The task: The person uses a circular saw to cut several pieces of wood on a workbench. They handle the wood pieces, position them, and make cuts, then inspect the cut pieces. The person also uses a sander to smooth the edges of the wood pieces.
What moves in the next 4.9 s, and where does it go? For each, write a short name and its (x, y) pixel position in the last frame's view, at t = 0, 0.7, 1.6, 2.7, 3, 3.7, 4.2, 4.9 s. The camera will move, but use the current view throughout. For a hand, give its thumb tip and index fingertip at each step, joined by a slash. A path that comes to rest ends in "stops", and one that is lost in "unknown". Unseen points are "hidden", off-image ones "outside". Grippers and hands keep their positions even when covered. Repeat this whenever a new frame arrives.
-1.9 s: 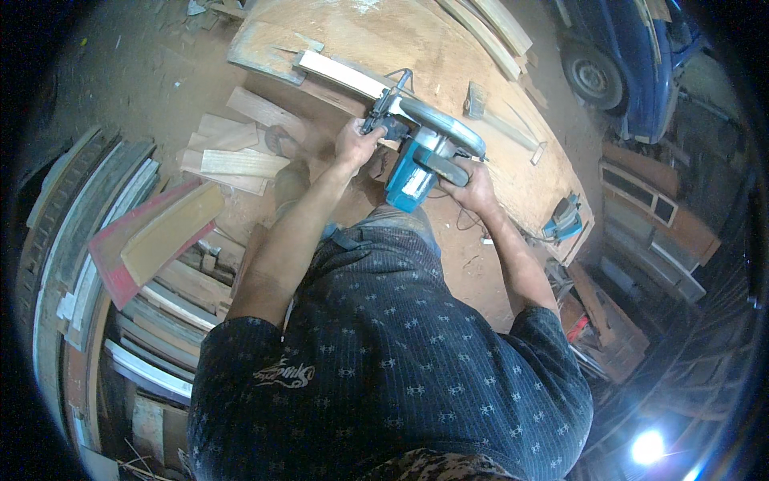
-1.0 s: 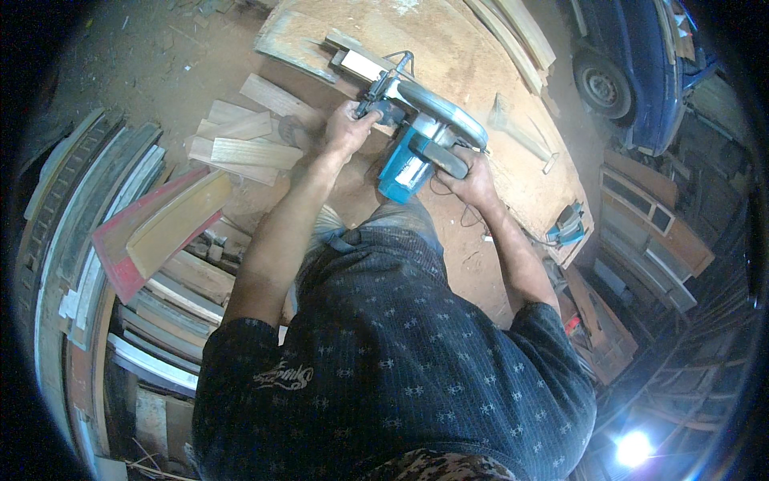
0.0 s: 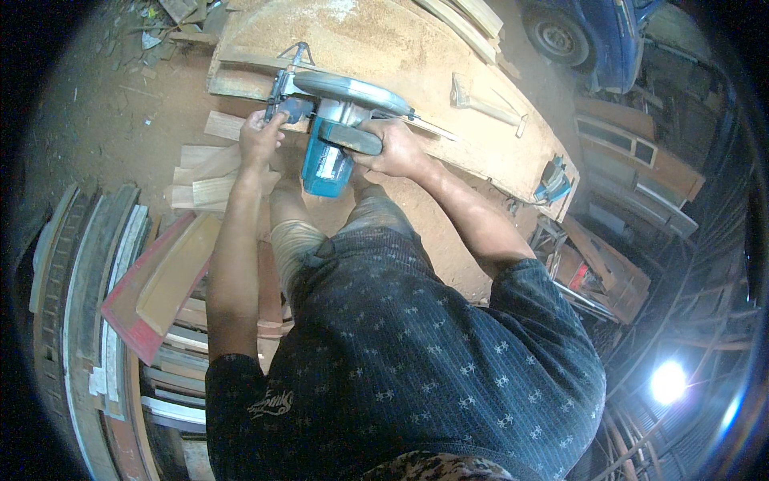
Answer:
teal circular saw: (336, 123) (306, 110) (581, 172) (541, 161) (541, 161) (541, 161) (541, 161) hidden
light notched wooden board: (427, 130) (427, 130) (404, 122) (471, 141) (464, 168) (417, 231) (391, 331) (408, 362)
light notched wooden board: (429, 124) (429, 124) (424, 107) (484, 136) (503, 173) (470, 178) (380, 262) (418, 348)
left hand: (285, 112)/(278, 114) (249, 104)/(244, 107) (399, 94)/(370, 110) (427, 126)/(412, 133) (437, 153)/(430, 150) (401, 225)/(387, 217) (383, 303)/(366, 295) (371, 367)/(362, 346)
right hand: (353, 157)/(355, 138) (309, 146)/(319, 124) (596, 176)/(585, 153) (464, 159)/(451, 130) (474, 173)/(447, 163) (455, 180)/(449, 170) (392, 230)/(380, 212) (413, 314)/(392, 302)

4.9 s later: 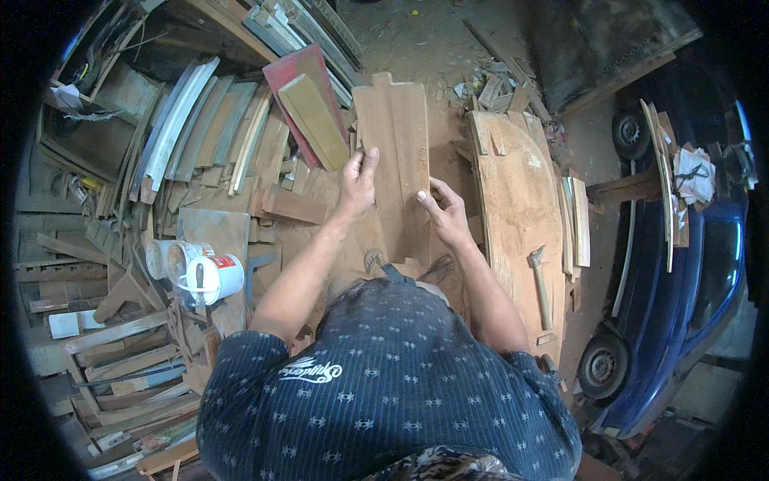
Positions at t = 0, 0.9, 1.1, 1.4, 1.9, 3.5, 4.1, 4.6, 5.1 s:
light notched wooden board: (394, 168) (403, 175) (413, 182) (408, 184) (452, 140) (384, 180) stops
light notched wooden board: (406, 180) (408, 176) (418, 174) (412, 174) (459, 138) (386, 145) stops
thick reddish-brown plank: (294, 204) (294, 204) (294, 204) (294, 204) (294, 204) (294, 204) (314, 217) (338, 255) (370, 340)
left hand: (373, 150)/(380, 156) (375, 126)/(398, 130) (387, 137)/(400, 142) (402, 176)/(401, 177) (332, 335)/(339, 344) (293, 398)/(301, 399) (266, 376)/(273, 379) (272, 332)/(279, 330) (348, 299)/(362, 306)
right hand: (418, 196)/(417, 183) (449, 204)/(424, 219) (474, 198)/(433, 217) (463, 198)/(438, 216) (500, 152)/(493, 163) (312, 254)/(319, 242) (319, 219)/(317, 212) (378, 267)/(385, 269) (424, 396)/(419, 387)

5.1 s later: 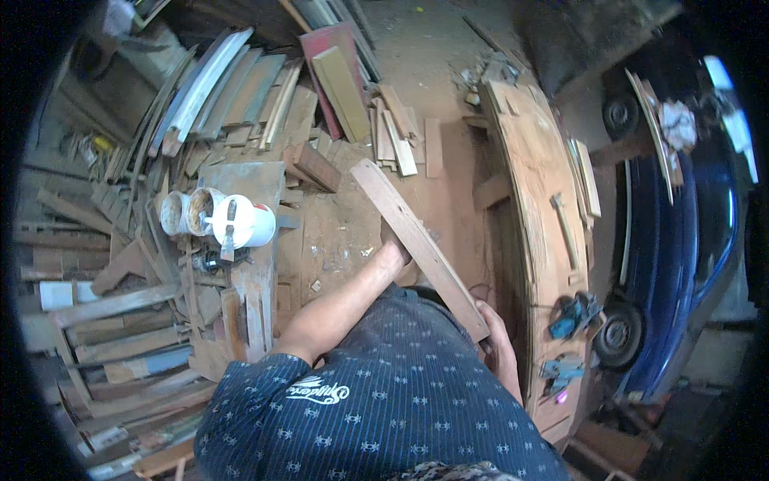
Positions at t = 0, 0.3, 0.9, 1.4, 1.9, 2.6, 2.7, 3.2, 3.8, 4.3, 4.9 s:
teal circular saw: (574, 316) (574, 316) (574, 316) (574, 316) (574, 316) (585, 331) (595, 327) (571, 262) (548, 240) (539, 232) (550, 227)
thick reddish-brown plank: (419, 247) (471, 237) (542, 178) (523, 150) (530, 150) stops
left hand: (392, 209)/(407, 212) (433, 196)/(457, 203) (446, 192)/(441, 200) (421, 242)/(413, 256) (456, 200)/(449, 208) (499, 187)/(491, 192) (525, 193)/(516, 196) (570, 225)/(557, 233) (543, 217)/(533, 216) (529, 206)/(518, 204) (530, 187)/(533, 175)
right hand: (482, 303)/(472, 302) (505, 304)/(499, 300) (540, 215)/(546, 220) (517, 169)/(524, 169) (545, 280)/(548, 281) (589, 305)/(590, 316) (610, 304)/(607, 314) (591, 267)/(589, 264) (562, 246)/(562, 246) (554, 233)/(554, 234) (557, 234)/(559, 236)

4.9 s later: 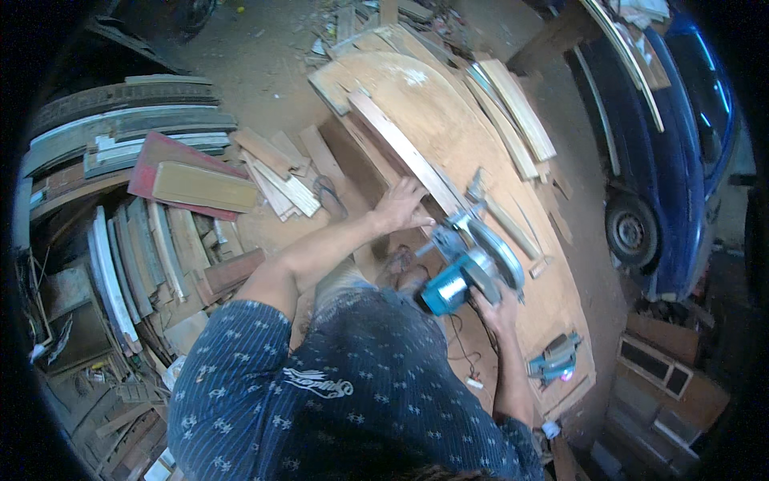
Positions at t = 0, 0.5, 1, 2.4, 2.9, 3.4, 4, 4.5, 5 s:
teal circular saw: (471, 265) (506, 319) (509, 279) (483, 231) (474, 227) (464, 222) (451, 211) (440, 202) (422, 197)
thick reddish-brown plank: (404, 154) (409, 155) (390, 143) stops
left hand: (427, 216)/(426, 192) (412, 161)/(422, 150) (449, 209)/(441, 185) (450, 211)/(440, 211) (444, 209)/(434, 208) (434, 204)/(423, 203) (420, 195)/(414, 198) (409, 188)/(405, 190) (395, 182)/(390, 184)
right hand: (474, 291)/(484, 281) (511, 340)/(517, 335) (509, 307)/(517, 302) (490, 255)/(497, 247) (484, 254)/(489, 243) (474, 250)/(478, 239) (456, 240)/(464, 232) (445, 235)/(449, 222) (427, 226)/(432, 213)

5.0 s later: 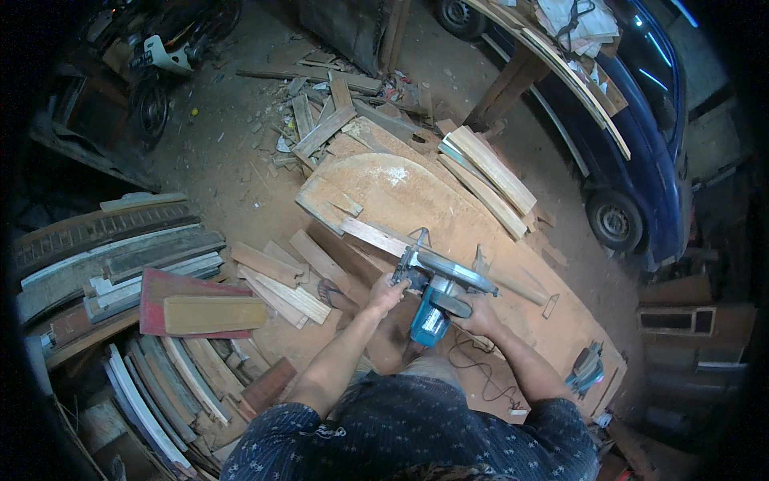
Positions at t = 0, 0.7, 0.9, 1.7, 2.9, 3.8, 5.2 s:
teal circular saw: (439, 292) (426, 284) (422, 283) (404, 277) (379, 266) (369, 260) (359, 250)
left hand: (409, 282)/(404, 284) (395, 273)/(392, 274) (392, 272)/(389, 271) (376, 266)/(370, 267) (346, 254)/(344, 255) (334, 247)/(334, 249) (321, 236)/(320, 235)
right hand: (451, 318)/(452, 305) (434, 308)/(436, 295) (431, 307)/(431, 294) (413, 303)/(416, 290) (380, 290)/(386, 280) (365, 283)/(375, 274) (362, 277)/(367, 261)

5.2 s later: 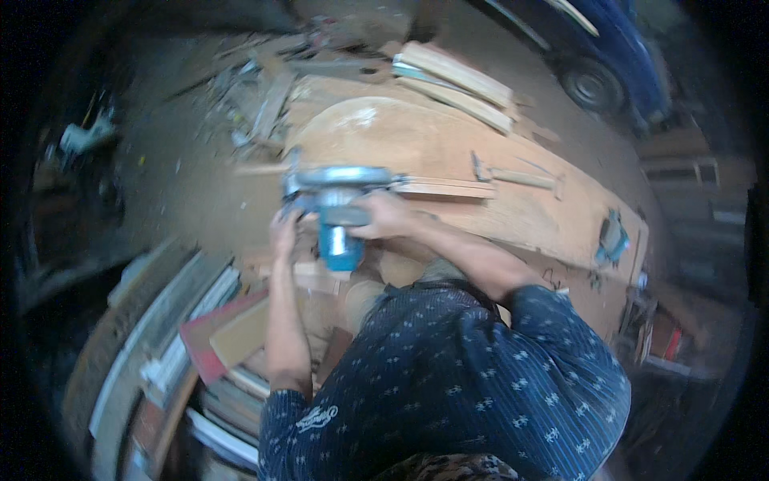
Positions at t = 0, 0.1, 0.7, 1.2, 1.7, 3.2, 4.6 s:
teal circular saw: (340, 207) (373, 206) (593, 226) (599, 217) (599, 219) (558, 242) (506, 205)
thick reddish-brown plank: (415, 188) (415, 188) (421, 186) (518, 204) (499, 186) (407, 183) (410, 178)
left hand: (301, 211)/(300, 210) (332, 205)/(328, 205) (472, 187)/(467, 174) (492, 208)/(498, 186) (449, 199)/(449, 160) (340, 187)/(330, 166) (472, 200)/(467, 207)
right hand: (351, 233)/(350, 215) (393, 236)/(389, 212) (592, 248)/(594, 237) (601, 232)/(601, 225) (600, 234)/(601, 229) (565, 272)/(566, 256) (527, 219)/(523, 206)

